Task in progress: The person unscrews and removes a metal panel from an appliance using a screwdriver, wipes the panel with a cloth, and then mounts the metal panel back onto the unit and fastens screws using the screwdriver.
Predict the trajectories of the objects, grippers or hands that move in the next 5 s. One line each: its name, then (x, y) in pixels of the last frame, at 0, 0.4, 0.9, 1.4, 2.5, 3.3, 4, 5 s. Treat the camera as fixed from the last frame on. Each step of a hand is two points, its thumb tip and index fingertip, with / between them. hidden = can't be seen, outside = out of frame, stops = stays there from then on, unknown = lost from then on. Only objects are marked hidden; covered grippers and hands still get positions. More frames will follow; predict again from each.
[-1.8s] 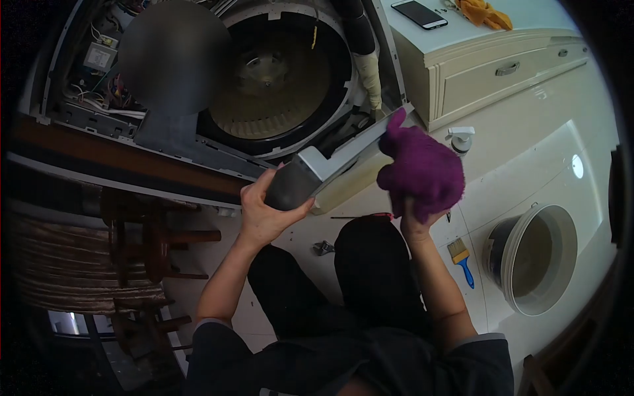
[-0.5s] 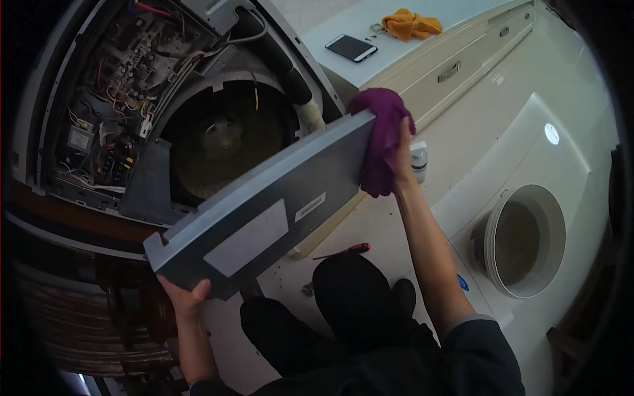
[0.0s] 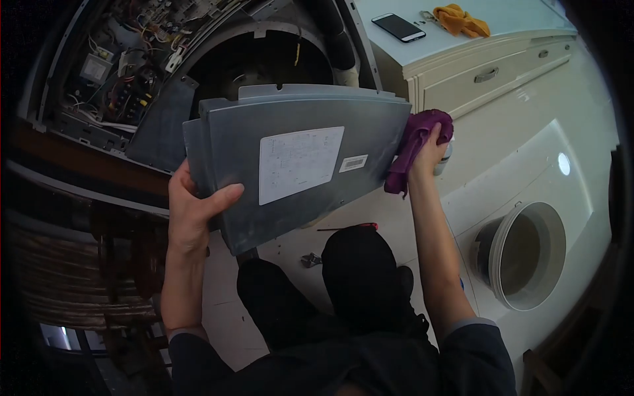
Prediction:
gray metal panel: (302, 161) (304, 137) (274, 145) (290, 203) (322, 156) (285, 156) (275, 132) (256, 163)
purple cloth: (418, 144) (377, 127) (453, 161) (334, 148) (388, 186) (417, 154) (385, 150) (397, 215)
left hand: (237, 188)/(222, 153) (276, 150)/(262, 130) (188, 123)/(231, 113) (238, 111)/(319, 128) (252, 121)/(275, 124) (164, 184)/(180, 170) (162, 173)/(179, 156) (160, 211)/(165, 195)
right hand: (431, 120)/(425, 118) (372, 131)/(384, 117) (477, 148)/(471, 141) (323, 152)/(312, 120) (376, 200)/(380, 180) (422, 146)/(419, 143) (396, 127)/(393, 126) (368, 108)/(369, 87)

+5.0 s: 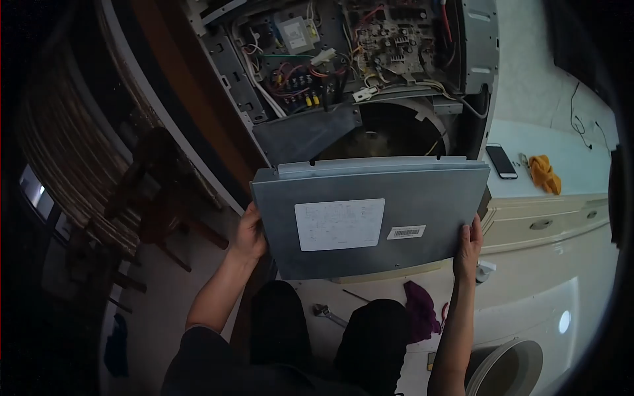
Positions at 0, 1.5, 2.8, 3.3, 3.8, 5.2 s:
gray metal panel: (371, 220) (318, 204) (301, 226) (325, 181) (339, 164) (339, 60)
left hand: (258, 201)/(272, 191) (238, 233)/(223, 214) (233, 254)/(210, 230) (232, 213)/(221, 191) (247, 194)/(240, 179) (247, 103)/(226, 92)
right hand: (464, 223)/(468, 206) (449, 175)/(446, 169) (335, 78)/(320, 72) (428, 185)/(441, 163) (444, 162)/(456, 145) (462, 58)/(469, 50)

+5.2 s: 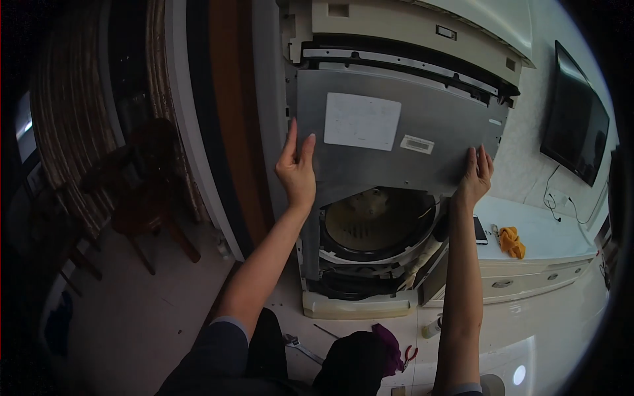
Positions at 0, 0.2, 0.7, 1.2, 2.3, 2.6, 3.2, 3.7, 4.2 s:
gray metal panel: (394, 134) (407, 172) (414, 157) (394, 125) (399, 120) (403, 122) (403, 119) (402, 120) (402, 126)
left hand: (311, 141)/(292, 123) (332, 185)/(314, 163) (344, 165)/(327, 140) (311, 136)/(295, 117) (316, 128)/(299, 110) (323, 133)/(307, 114) stops
right hand: (475, 153)/(480, 146) (485, 192)/(489, 185) (491, 190)/(496, 185) (475, 147)/(481, 140) (478, 142)/(484, 137) (483, 144)/(488, 139) stops

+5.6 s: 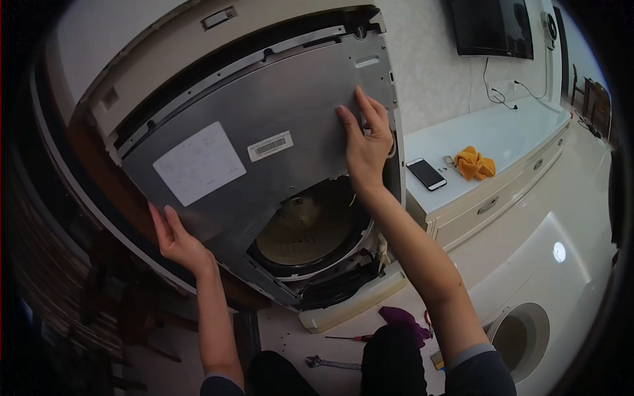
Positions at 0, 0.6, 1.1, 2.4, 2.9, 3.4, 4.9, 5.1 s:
gray metal panel: (248, 144) (247, 139) (249, 142) hidden hidden (271, 165) (230, 156) (234, 158)
left hand: (168, 208)/(155, 201) (167, 211)/(149, 206) (196, 224)/(153, 207) unknown
right hand: (341, 111)/(358, 89) (347, 116)/(357, 90) (367, 102)/(363, 81) unknown

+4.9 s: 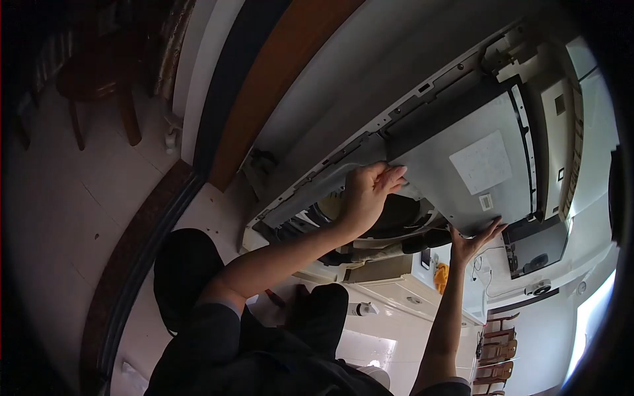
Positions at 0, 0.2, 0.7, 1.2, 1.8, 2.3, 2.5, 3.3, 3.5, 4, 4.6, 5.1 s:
gray metal panel: (474, 170) (471, 172) (472, 171) (476, 173) (477, 178) (481, 177) (481, 179) (486, 179) (487, 180) (485, 180) (488, 179) (493, 185)
left hand: (403, 169)/(403, 178) (398, 171)/(400, 180) (396, 174)/(395, 183) (402, 174)/(393, 182) (410, 198)/(470, 162) (414, 196)/(477, 162) (414, 196)/(473, 159) (432, 209)/(473, 206) stops
right hand: (453, 222)/(501, 218) (452, 224)/(500, 218) (454, 226)/(502, 220) (455, 225)/(503, 220) (456, 226)/(501, 219) (458, 225)/(505, 219) (459, 228)/(506, 220) (461, 231)/(506, 222) stops

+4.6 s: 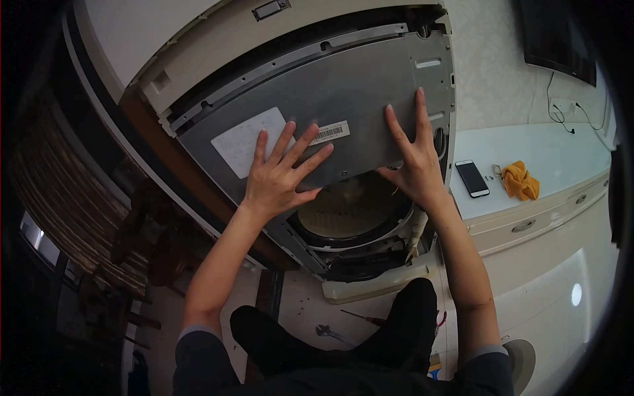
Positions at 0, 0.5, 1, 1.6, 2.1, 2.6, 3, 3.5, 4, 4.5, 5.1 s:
gray metal panel: (302, 119) (303, 118) (305, 121) (306, 122) (307, 129) (293, 133) (282, 140) (286, 132) (292, 131) (276, 140) (292, 129)

